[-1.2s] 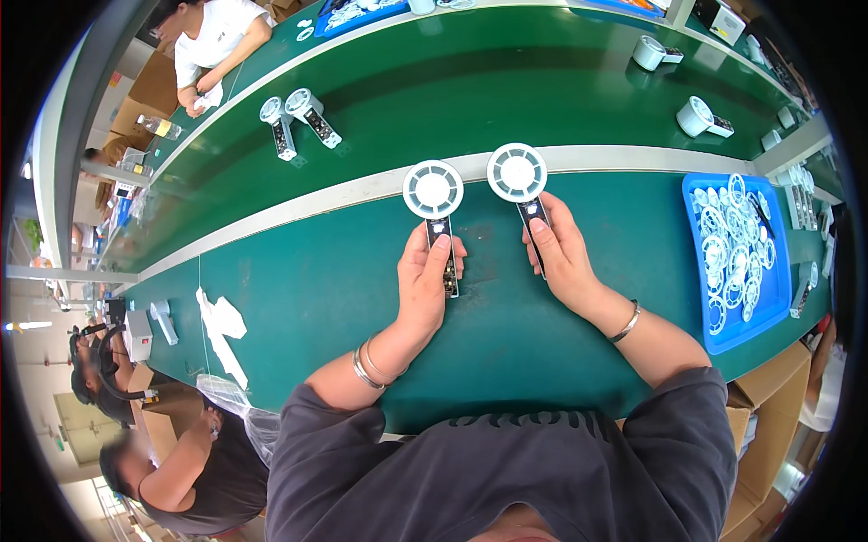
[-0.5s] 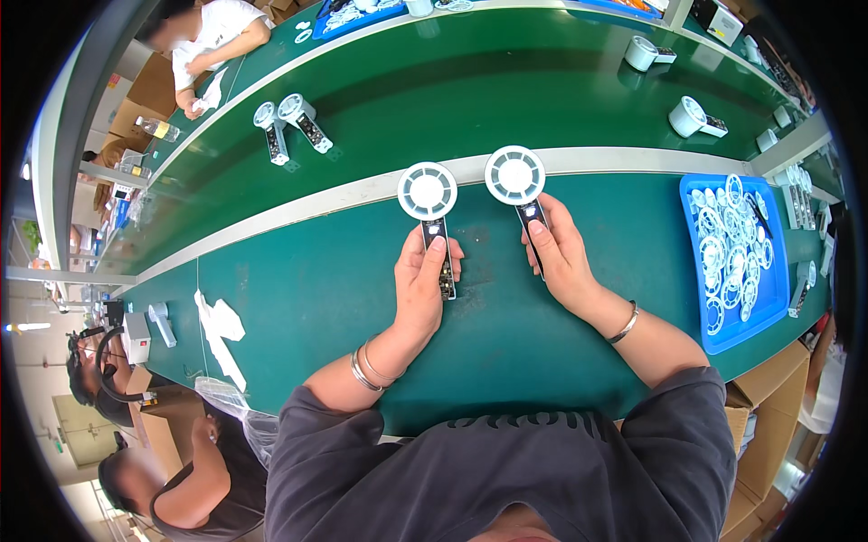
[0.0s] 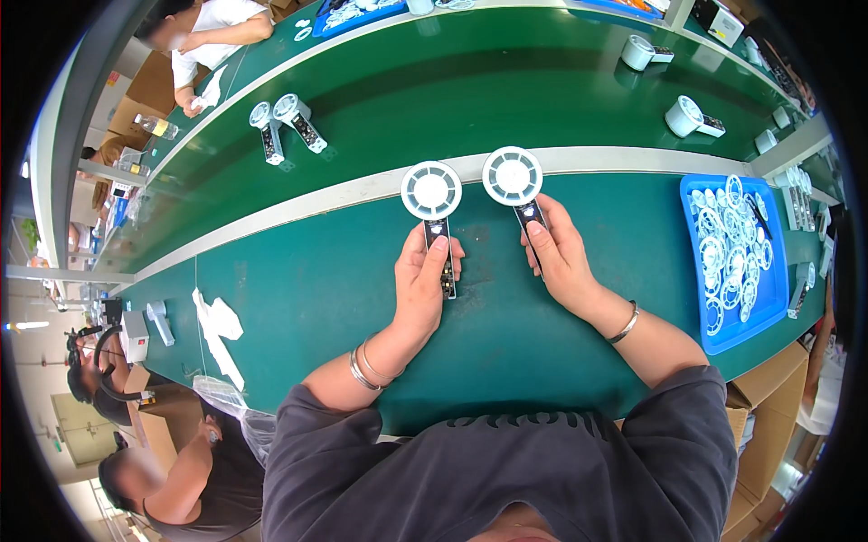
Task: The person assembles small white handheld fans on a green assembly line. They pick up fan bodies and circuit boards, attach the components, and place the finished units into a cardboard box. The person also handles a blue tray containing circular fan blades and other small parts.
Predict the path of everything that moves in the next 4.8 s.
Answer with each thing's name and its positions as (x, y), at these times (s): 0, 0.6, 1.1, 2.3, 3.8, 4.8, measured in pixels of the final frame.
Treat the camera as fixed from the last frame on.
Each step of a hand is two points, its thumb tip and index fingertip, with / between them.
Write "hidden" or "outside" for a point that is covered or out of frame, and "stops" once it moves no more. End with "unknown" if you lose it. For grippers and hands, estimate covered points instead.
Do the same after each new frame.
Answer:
white handheld fan: (434, 213) (432, 212) (432, 211) (431, 212) (435, 212) (229, 302)
left hand: (443, 239)/(449, 226) (442, 238)/(448, 226) (439, 236)/(449, 232) (440, 237)/(448, 230) (441, 236)/(451, 237) (311, 340)/(273, 275)

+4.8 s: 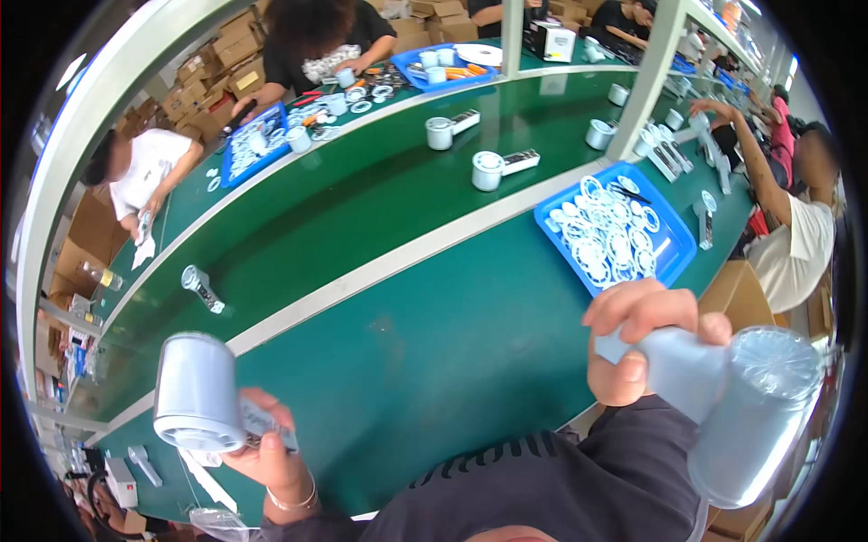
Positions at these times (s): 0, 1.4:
white handheld fan: (210, 402) (160, 422)
white handheld fan: (732, 396) (609, 225)
left hand: (273, 420)/(237, 382) (227, 465)/(198, 433)
right hand: (574, 333)/(617, 264) (580, 340)/(580, 308)

